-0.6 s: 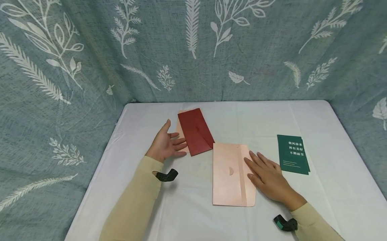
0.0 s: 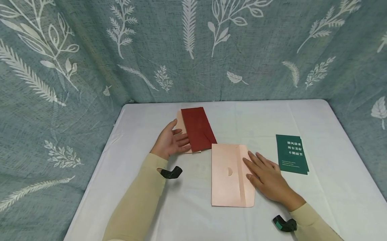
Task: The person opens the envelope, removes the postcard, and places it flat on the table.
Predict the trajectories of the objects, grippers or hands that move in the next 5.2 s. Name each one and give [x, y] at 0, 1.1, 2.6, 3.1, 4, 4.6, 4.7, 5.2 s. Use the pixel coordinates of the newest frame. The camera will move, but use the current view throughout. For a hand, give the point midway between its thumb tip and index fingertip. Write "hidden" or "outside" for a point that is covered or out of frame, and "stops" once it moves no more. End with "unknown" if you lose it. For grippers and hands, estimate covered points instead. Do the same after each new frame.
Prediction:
red envelope: [198, 129] [199, 128] [201, 125] [212, 135] [225, 160] [227, 171] stops
left hand: [173, 125] [182, 130] [181, 130] [191, 139] [204, 161] [205, 170] [206, 171] [205, 167]

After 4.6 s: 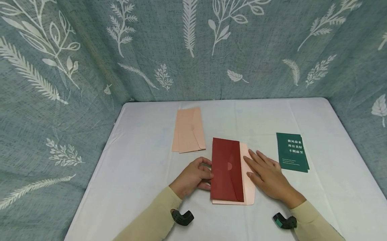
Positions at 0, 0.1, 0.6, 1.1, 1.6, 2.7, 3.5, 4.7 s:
left hand: [206, 169] [206, 169] [205, 166] [216, 168] [216, 178] unknown

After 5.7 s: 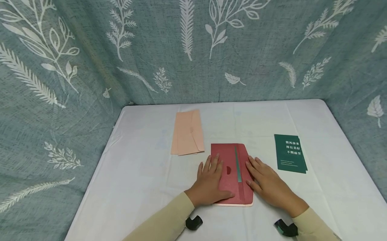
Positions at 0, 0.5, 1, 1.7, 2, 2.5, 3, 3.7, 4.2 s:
left hand: [220, 174] [227, 173] [226, 172] [229, 176] stops

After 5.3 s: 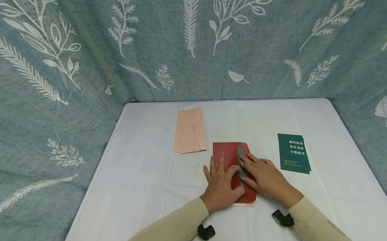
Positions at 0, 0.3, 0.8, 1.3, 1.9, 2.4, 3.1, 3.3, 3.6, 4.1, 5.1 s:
green postcard with white text: [241, 165] [242, 165] [244, 166] [246, 166] [248, 165] [250, 166] [252, 166] [253, 166] [254, 166] [253, 166] [251, 164]
right hand: [231, 168] [234, 168] [239, 168] [242, 168] [245, 168] [248, 169] [251, 169] [252, 169] [252, 170] [262, 151] [253, 158]

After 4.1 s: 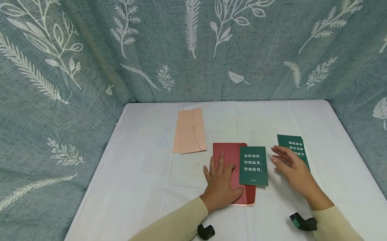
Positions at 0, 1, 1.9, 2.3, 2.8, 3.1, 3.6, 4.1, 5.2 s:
green postcard with white text: [253, 166] [251, 164] [268, 158] [279, 156] [294, 155] [296, 156] [297, 157] [296, 158] [294, 157]
right hand: [262, 151] [253, 158] [268, 153] [279, 152] [293, 152] [296, 152] [297, 153] [302, 152] [257, 155]

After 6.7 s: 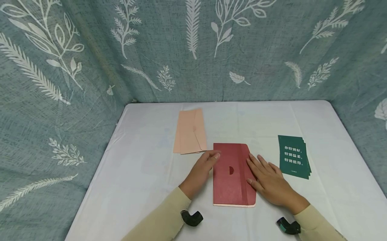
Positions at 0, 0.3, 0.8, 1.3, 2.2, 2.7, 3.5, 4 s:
pink envelope: [192, 131] [192, 131] [192, 131] [192, 131] [193, 131] [194, 133] [194, 132] [204, 137]
left hand: [212, 153] [196, 142] [171, 129] [169, 127] [178, 132] [175, 133] [175, 133] [185, 137]

